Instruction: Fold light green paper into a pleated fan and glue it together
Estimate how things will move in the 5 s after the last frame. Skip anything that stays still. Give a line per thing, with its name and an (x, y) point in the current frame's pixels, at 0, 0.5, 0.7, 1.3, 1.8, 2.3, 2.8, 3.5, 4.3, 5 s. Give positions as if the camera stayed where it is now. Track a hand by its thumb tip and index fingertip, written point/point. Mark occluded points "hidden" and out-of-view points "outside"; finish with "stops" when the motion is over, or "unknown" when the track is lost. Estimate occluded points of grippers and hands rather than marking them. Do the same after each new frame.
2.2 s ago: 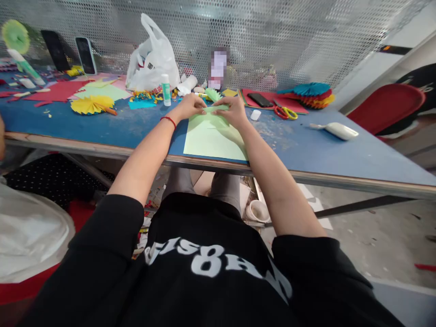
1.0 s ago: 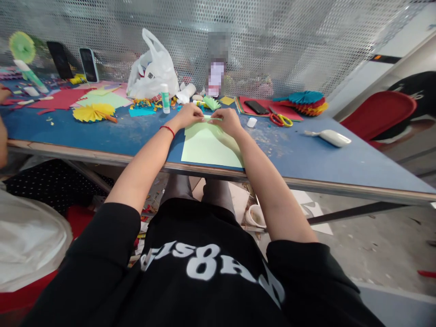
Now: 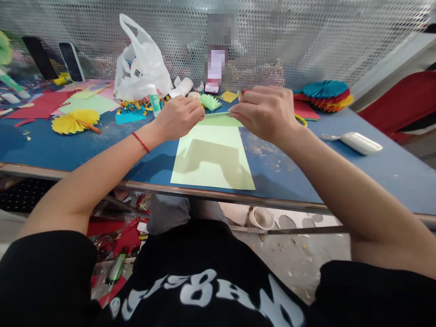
light green pleated paper strip: (217, 115) (218, 130) (221, 149) (214, 148) (216, 149) (217, 148) (219, 147) (218, 146) (214, 148) (212, 125)
left hand: (205, 117)/(200, 119) (208, 129)/(204, 133) (211, 149)/(203, 154) (199, 149)/(194, 155) (194, 151)/(189, 153) (197, 148)/(210, 149) (203, 154)/(218, 147) (208, 164)/(221, 146) (186, 167)/(202, 146) (217, 123)/(205, 140)
right hand: (228, 111)/(234, 119) (225, 130)/(229, 135) (229, 149)/(232, 156) (226, 145)/(237, 153) (229, 144)/(238, 156) (229, 144)/(237, 152) (229, 145)/(238, 152) (226, 155)/(223, 152) (237, 160)/(240, 150) (210, 139)/(216, 146)

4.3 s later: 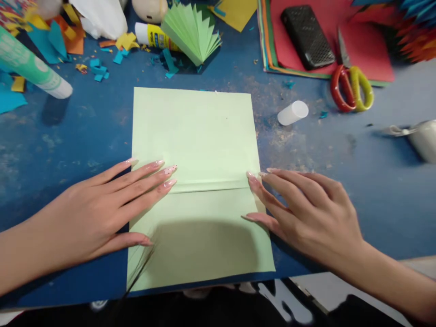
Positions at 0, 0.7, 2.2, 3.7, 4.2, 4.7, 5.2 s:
light green pleated paper strip: (203, 180) (198, 174) (184, 177) (192, 173) (192, 175) (190, 174) (204, 173)
left hand: (152, 236)/(178, 190) (214, 199)/(181, 206) (139, 201)/(167, 199) (155, 174)/(148, 180) (159, 172)/(149, 178) (158, 174)/(149, 180) (163, 190)/(200, 184)
right hand: (246, 207)/(250, 182) (195, 230)/(208, 226) (255, 200)/(237, 212) (219, 168)/(235, 181) (219, 165)/(234, 179) (219, 165)/(238, 183) (219, 162)/(235, 177)

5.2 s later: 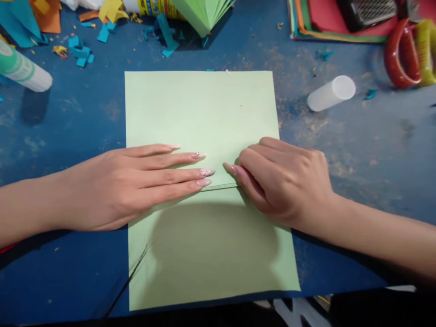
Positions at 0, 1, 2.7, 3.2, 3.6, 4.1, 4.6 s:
light green pleated paper strip: (213, 176) (206, 175) (218, 184) (214, 182) (196, 176) (244, 189) (214, 187)
left hand: (164, 198)/(209, 190) (170, 216)/(200, 186) (182, 242)/(220, 193) (185, 237)/(225, 188) (194, 285)/(191, 266) (196, 239)/(227, 211) (183, 197)/(193, 198)
right hand: (231, 163)/(251, 180) (216, 252)/(205, 179) (236, 206)/(226, 200) (237, 194)/(219, 188) (239, 193)/(235, 197) (215, 234)/(193, 224) (238, 177)/(237, 152)

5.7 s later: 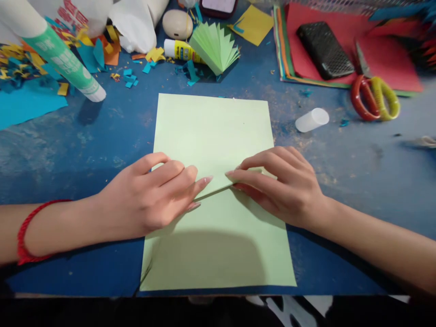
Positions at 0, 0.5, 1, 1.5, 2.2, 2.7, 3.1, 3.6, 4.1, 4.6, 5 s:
left hand: (197, 198)/(205, 183) (189, 180)/(179, 188) (189, 174)/(173, 182) (187, 175)/(173, 181) (188, 176)/(170, 183) (188, 178)/(167, 181) (189, 176)/(191, 164) (186, 192)/(218, 182) (180, 180)/(219, 186) (167, 180)/(204, 191) (168, 179)/(203, 190)
right hand: (234, 180)/(233, 176) (234, 184)/(241, 185) (236, 173)/(249, 179) (239, 176)/(251, 181) (237, 177)/(251, 182) (236, 178)/(250, 181) (236, 179)/(246, 172) (238, 176)/(227, 147) (242, 176)/(230, 138) (242, 180)/(230, 141) (238, 198)/(223, 166)

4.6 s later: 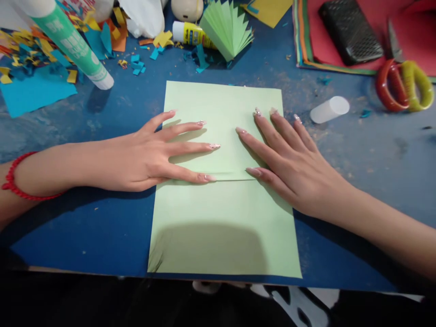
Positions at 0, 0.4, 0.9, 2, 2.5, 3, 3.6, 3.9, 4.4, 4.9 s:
light green pleated paper strip: (221, 176) (221, 176) (216, 176) (231, 161) (246, 134) (253, 171) (245, 186) (235, 158) (229, 119) (205, 139)
left hand: (174, 169)/(212, 181) (176, 168)/(211, 179) (165, 166)/(205, 182) (175, 169)/(207, 167) (184, 169)/(220, 166) (206, 207)/(231, 195) (207, 228)/(229, 191) (204, 193)/(218, 185) (206, 206)/(222, 184) (203, 172)/(225, 130)
right hand: (251, 171)/(241, 131) (246, 189)/(233, 154) (242, 217)/(227, 179) (271, 158)/(267, 171) (266, 151)/(291, 169) (227, 214)/(227, 216) (231, 202)/(230, 212) (241, 201)/(249, 210) (235, 181)/(230, 141) (238, 193)/(226, 146)

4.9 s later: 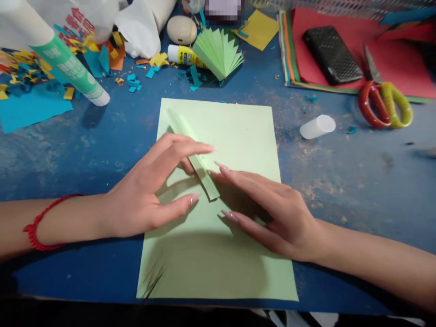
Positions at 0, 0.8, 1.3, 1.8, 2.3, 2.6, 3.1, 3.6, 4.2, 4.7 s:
light green pleated paper strip: (196, 159) (215, 195) (218, 198) (220, 194) (214, 200) (215, 196) (213, 192) stops
left hand: (195, 191)/(215, 151) (197, 198)/(218, 197) (190, 197)/(206, 198) (193, 196)/(203, 195) (188, 199)/(187, 205) (192, 188)/(180, 195) (186, 175)/(176, 181) (183, 172)/(175, 172) (192, 215)/(228, 201) (195, 224)/(228, 196)
right hand: (230, 211)/(216, 168) (229, 197)/(238, 193) (226, 207)/(232, 192) (245, 195)/(242, 204) (228, 203)/(231, 204) (235, 193)/(235, 201) (238, 184)/(246, 192) (239, 181)/(252, 186) (235, 181)/(247, 182) (235, 187)/(247, 181)

